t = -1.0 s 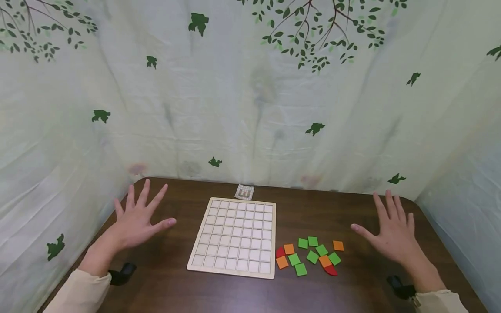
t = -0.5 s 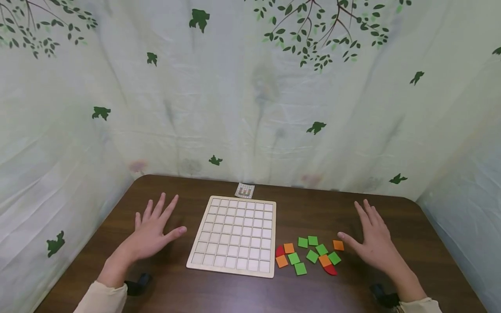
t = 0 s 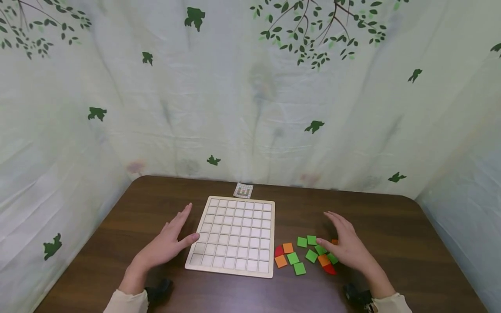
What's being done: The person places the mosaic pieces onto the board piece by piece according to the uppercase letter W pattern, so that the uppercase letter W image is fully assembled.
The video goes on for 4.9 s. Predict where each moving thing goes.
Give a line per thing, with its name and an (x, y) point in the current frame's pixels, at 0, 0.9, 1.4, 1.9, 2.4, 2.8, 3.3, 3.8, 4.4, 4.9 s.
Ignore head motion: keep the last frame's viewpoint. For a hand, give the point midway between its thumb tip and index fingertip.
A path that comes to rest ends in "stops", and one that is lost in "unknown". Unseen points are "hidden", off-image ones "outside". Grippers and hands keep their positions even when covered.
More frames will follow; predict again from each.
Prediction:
green square tile: (312, 240) (312, 240) (311, 238) (306, 233) (293, 228) (283, 225) (271, 223) (261, 221) (258, 221) (257, 222)
left hand: (188, 219) (196, 244) (196, 245) unknown
right hand: (313, 226) (301, 240) (301, 240) (298, 234) (285, 230) (275, 227) (262, 224) (252, 222) (248, 221) (247, 223)

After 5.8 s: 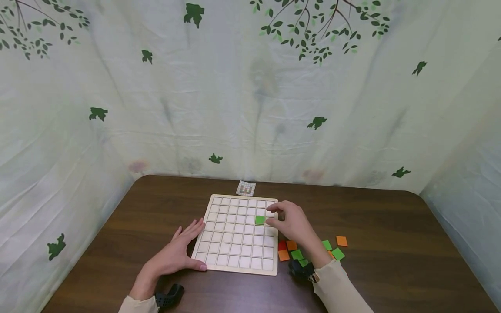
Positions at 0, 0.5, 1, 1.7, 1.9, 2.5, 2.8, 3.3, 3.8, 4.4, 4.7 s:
orange square tile: (292, 245) (292, 245) (292, 245) (292, 246) (292, 246) (292, 241) (292, 240) (292, 240) (288, 235) (281, 233) (275, 232)
right hand: (260, 216) (275, 225) (284, 235) (283, 246) (284, 246) (284, 241) (285, 240) (286, 241) (282, 237) (274, 234) (268, 232)

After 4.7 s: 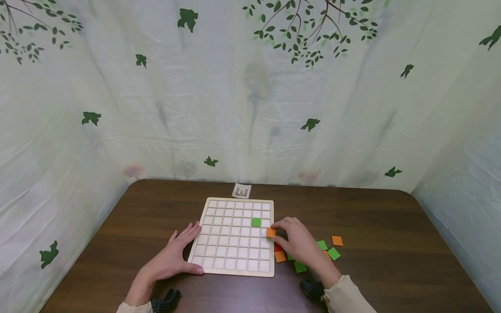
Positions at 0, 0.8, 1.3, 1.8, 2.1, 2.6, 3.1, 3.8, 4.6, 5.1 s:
orange square tile: (271, 233) (259, 231) (257, 231) stops
right hand: (264, 233) (253, 230) (250, 231) (249, 231) (249, 231) (250, 231) (260, 228) (295, 238) (311, 244) (312, 242)

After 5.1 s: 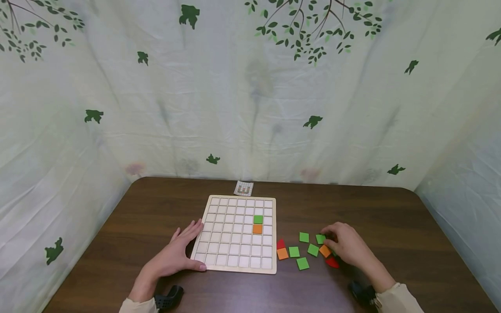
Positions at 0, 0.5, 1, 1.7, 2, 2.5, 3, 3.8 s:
green square tile: (321, 239) (320, 238) (321, 237) (318, 232) (313, 232) (300, 233) (285, 235) (267, 239)
right hand: (314, 240) (315, 239) (315, 238) (313, 234) (307, 233) (294, 235) (280, 237) (262, 239)

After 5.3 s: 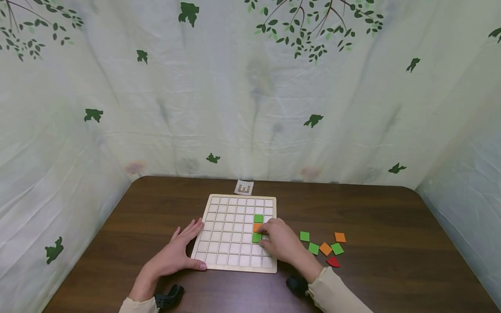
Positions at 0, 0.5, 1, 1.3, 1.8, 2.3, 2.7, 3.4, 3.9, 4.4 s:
red quarter-circle tile: (281, 244) (281, 244) (281, 244) (281, 244) (281, 244) (283, 243) (284, 242) (285, 239) (278, 241) (267, 245)
right hand: (251, 237) (262, 231) (272, 237) (274, 240) (275, 243) (278, 241) (275, 242) (276, 241) (268, 242) (257, 247)

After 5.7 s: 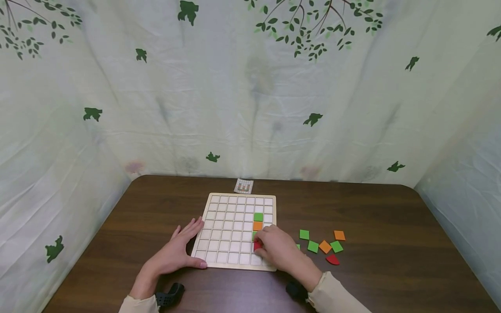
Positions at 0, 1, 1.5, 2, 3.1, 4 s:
right hand: (249, 247) (252, 247) (252, 247) (250, 247) (249, 247) (258, 242)

